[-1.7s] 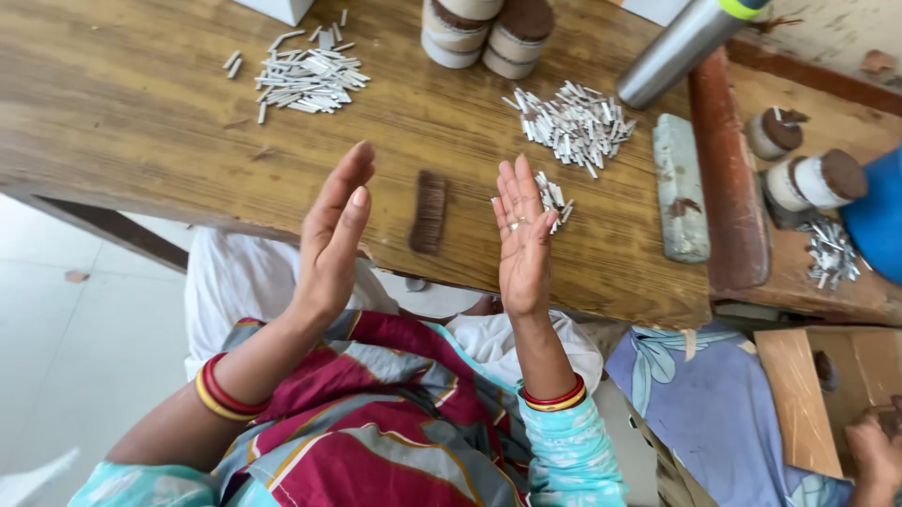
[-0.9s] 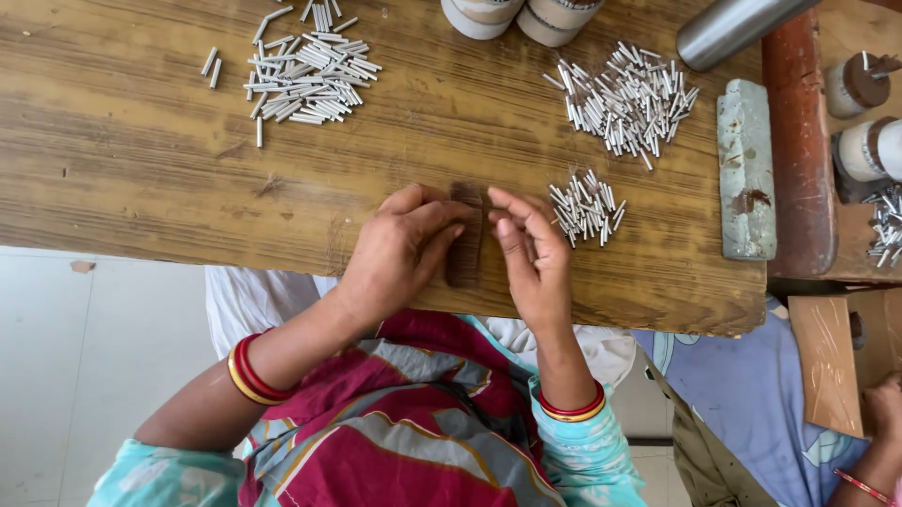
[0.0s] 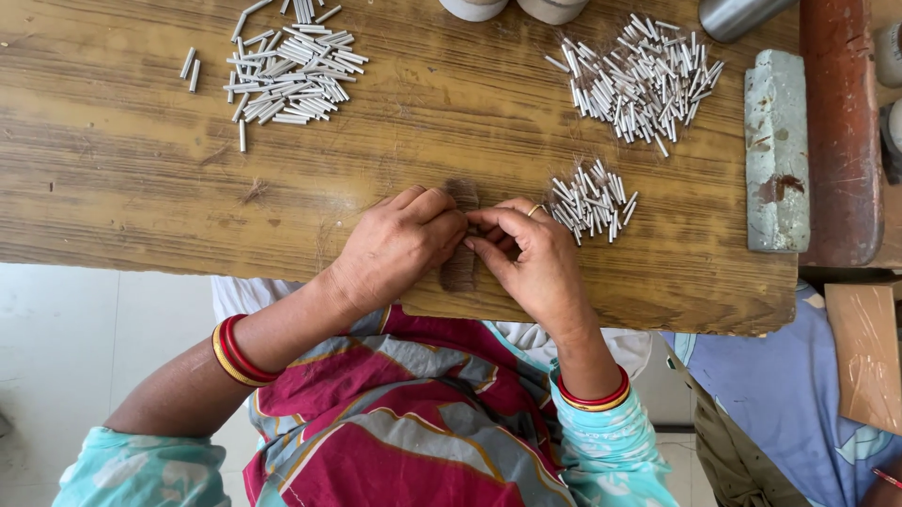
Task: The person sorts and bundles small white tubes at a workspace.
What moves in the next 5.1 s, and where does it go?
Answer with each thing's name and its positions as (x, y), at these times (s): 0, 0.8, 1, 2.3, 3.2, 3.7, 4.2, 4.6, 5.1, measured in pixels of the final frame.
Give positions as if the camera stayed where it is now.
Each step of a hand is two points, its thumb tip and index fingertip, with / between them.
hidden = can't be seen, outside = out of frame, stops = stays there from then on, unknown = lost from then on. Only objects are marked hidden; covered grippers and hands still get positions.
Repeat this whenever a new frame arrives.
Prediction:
small tuft of brown bristles: hidden (478, 235) (482, 230) (491, 220) (490, 227) (503, 221) (495, 216) (501, 214) (492, 215)
small white tube: (194, 75) (194, 75) (194, 75) (194, 75) (369, 182) (458, 236) (469, 231) (467, 240) (461, 238)
left hand: (452, 247)/(454, 231) (458, 255)/(468, 227) (467, 247)/(472, 224) (457, 220)/(470, 227) (222, 45)/(226, 38) (449, 224)/(469, 210) (472, 228)/(480, 223) (469, 238)/(483, 171) (456, 242)/(477, 173)
right hand: (470, 241)/(470, 215) (481, 243)/(480, 226) (481, 237)/(482, 215) (525, 218)/(524, 210) (484, 228)/(482, 222) (513, 221)/(509, 216) (488, 218)/(491, 218) (503, 213)/(497, 214) (491, 218)/(489, 209)

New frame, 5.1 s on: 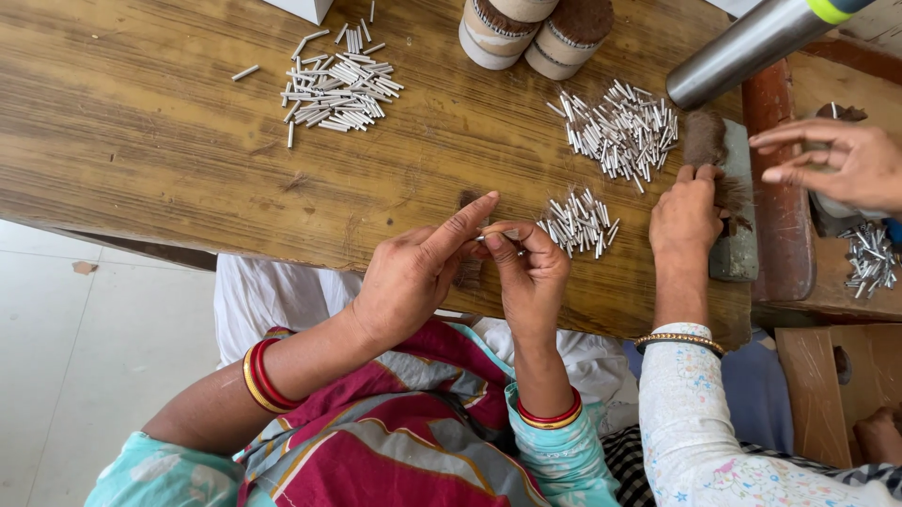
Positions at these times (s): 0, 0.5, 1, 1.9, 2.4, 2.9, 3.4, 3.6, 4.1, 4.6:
small tuft of brown bristles: (493, 234) (505, 234) (500, 234) (493, 238) (499, 230) (493, 229) (495, 219) (532, 228) (496, 253) (495, 244)
small white tube: (479, 238) (489, 241) (486, 238) (482, 241) (486, 239) (500, 233) (505, 232) (518, 237) (500, 257) (498, 247)
left hand: (462, 255)/(486, 193) (470, 241)/(484, 240) (471, 247)/(489, 197) (454, 258)/(490, 199) (468, 256)/(492, 195) (473, 245)/(480, 196) (471, 233)/(470, 222) (460, 243)/(463, 230) (476, 253)/(489, 245) (481, 242)/(490, 237)
right hand: (492, 236)/(490, 229) (505, 236)/(504, 235) (506, 231)/(499, 233) (490, 244)/(489, 234) (502, 246)/(508, 212) (498, 240)/(495, 226) (495, 241)/(530, 202) (514, 246)/(550, 210) (494, 262)/(524, 223) (497, 257)/(529, 232)

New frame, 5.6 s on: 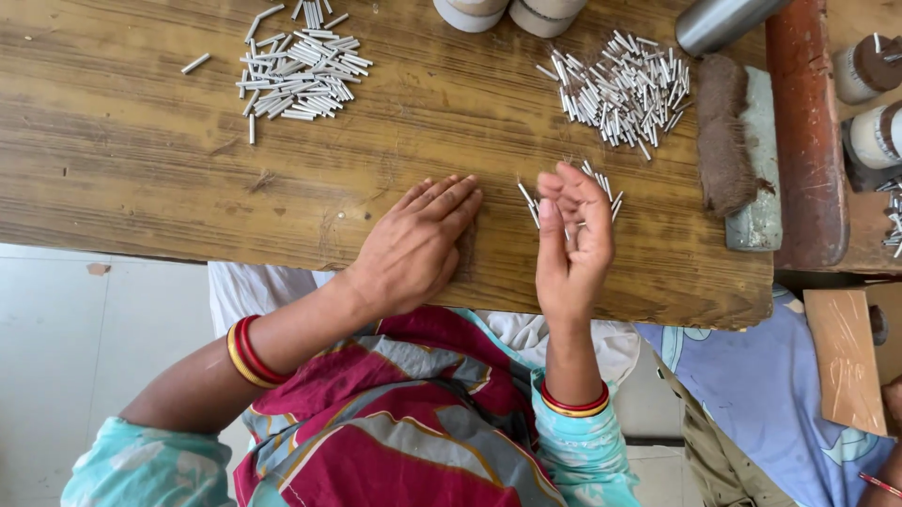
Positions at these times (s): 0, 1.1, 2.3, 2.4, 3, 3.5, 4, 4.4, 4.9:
white cardboard box of tubes: hidden hidden outside outside (682, 26) (674, 73) (643, 91) (704, 139) (704, 139)
tall stack of round brown-topped bundles: (471, 13) (471, 13) (471, 13) (471, 13) (471, 13) (471, 13) (471, 13) (471, 13) outside
short stack of round brown-topped bundles: (545, 14) (545, 14) (545, 14) (545, 14) (545, 14) (545, 14) (545, 14) (545, 14) outside
large pile of bristle-filled white tubes: (620, 89) (620, 89) (578, 79) (565, 71) (564, 38) stops
right hand: (541, 201)/(562, 167) (608, 168)/(627, 129) (608, 54)/(647, 43) (595, 43)/(634, 32) (648, 204)/(653, 171) (552, 241)/(557, 231) (535, 256)/(541, 242) (564, 230)/(582, 201) (492, 19)/outside

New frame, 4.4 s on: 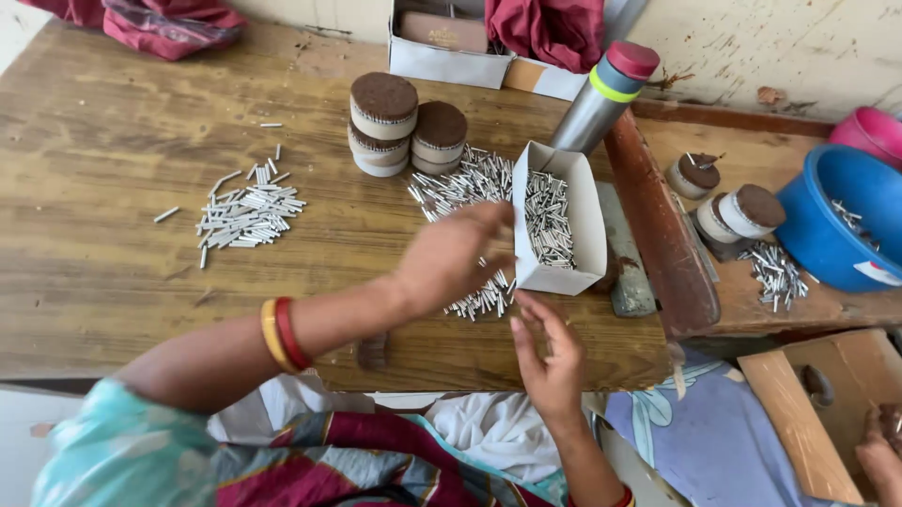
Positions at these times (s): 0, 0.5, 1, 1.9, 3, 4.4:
tall stack of round brown-topped bundles: (382, 123) (378, 132) (373, 130) hidden (721, 215) (625, 243)
short stack of round brown-topped bundles: (438, 137) (438, 144) (434, 131) (642, 159) (759, 274) (648, 284)
left hand: (505, 254)/(503, 212) (383, 187)/(340, 121) (384, 190)/(343, 140) unknown
right hand: (511, 318)/(520, 292) (431, 175)/(503, 123) (413, 167)/(469, 105) (572, 186)/(686, 119) (708, 286)/(790, 272) (467, 309)/(437, 266)

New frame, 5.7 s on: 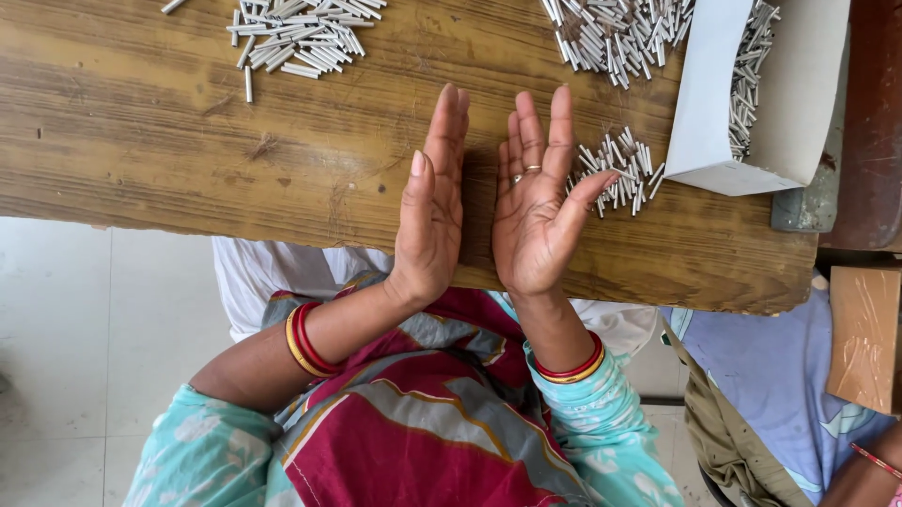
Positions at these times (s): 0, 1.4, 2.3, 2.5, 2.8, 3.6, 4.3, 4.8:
small tuft of brown bristles: hidden (485, 207) (504, 206) (504, 211) (502, 199) (538, 212) (557, 191) (517, 216)
small white tube: hidden hidden hidden hidden hidden hidden (494, 176) (495, 218)
left hand: (430, 160)/(451, 98) (467, 234)/(482, 205) (482, 209)/(496, 215) (479, 206)/(494, 215) (474, 200)/(490, 206) outside (480, 162)/(501, 155) (487, 224)/(496, 217)
right hand: (622, 182)/(564, 100) (491, 217)/(490, 198) (507, 218)/(509, 206) (501, 217)/(505, 193) (502, 207)/(500, 201) (522, 208)/(519, 207) (547, 195)/(546, 189) (511, 214)/(513, 213)

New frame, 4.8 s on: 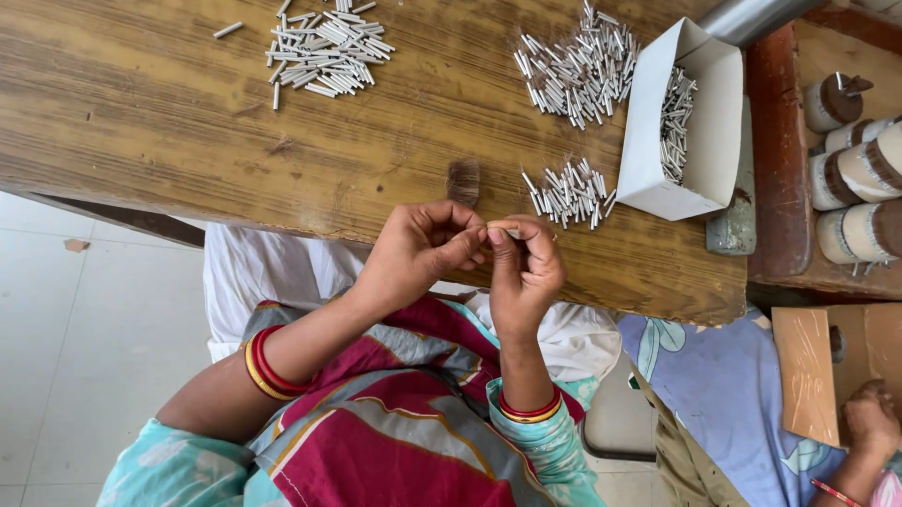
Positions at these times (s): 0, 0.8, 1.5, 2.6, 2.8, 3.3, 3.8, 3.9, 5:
small tuft of brown bristles: (499, 231) (496, 230) (489, 235) (469, 241) (487, 236) (536, 216) hidden hidden hidden
small white tube: (481, 231) (478, 233) (477, 237) (464, 245) (482, 239) (526, 209) hidden hidden hidden
left hand: (473, 235)/(481, 231) (457, 250)/(481, 188) (451, 254)/(492, 196) (452, 247)/(459, 237) (468, 241)/(477, 231) (477, 259)/(488, 206) (407, 188)/(440, 138) (423, 187)/(447, 134) (462, 255)/(473, 230)
right hand: (494, 229)/(495, 228) (495, 234)/(493, 229) (481, 240)/(483, 232) (471, 253)/(486, 244) (491, 247)/(510, 237) (528, 218)/(549, 202) (588, 210)/(549, 144) (589, 210)/(550, 146) (478, 245)/(479, 227)

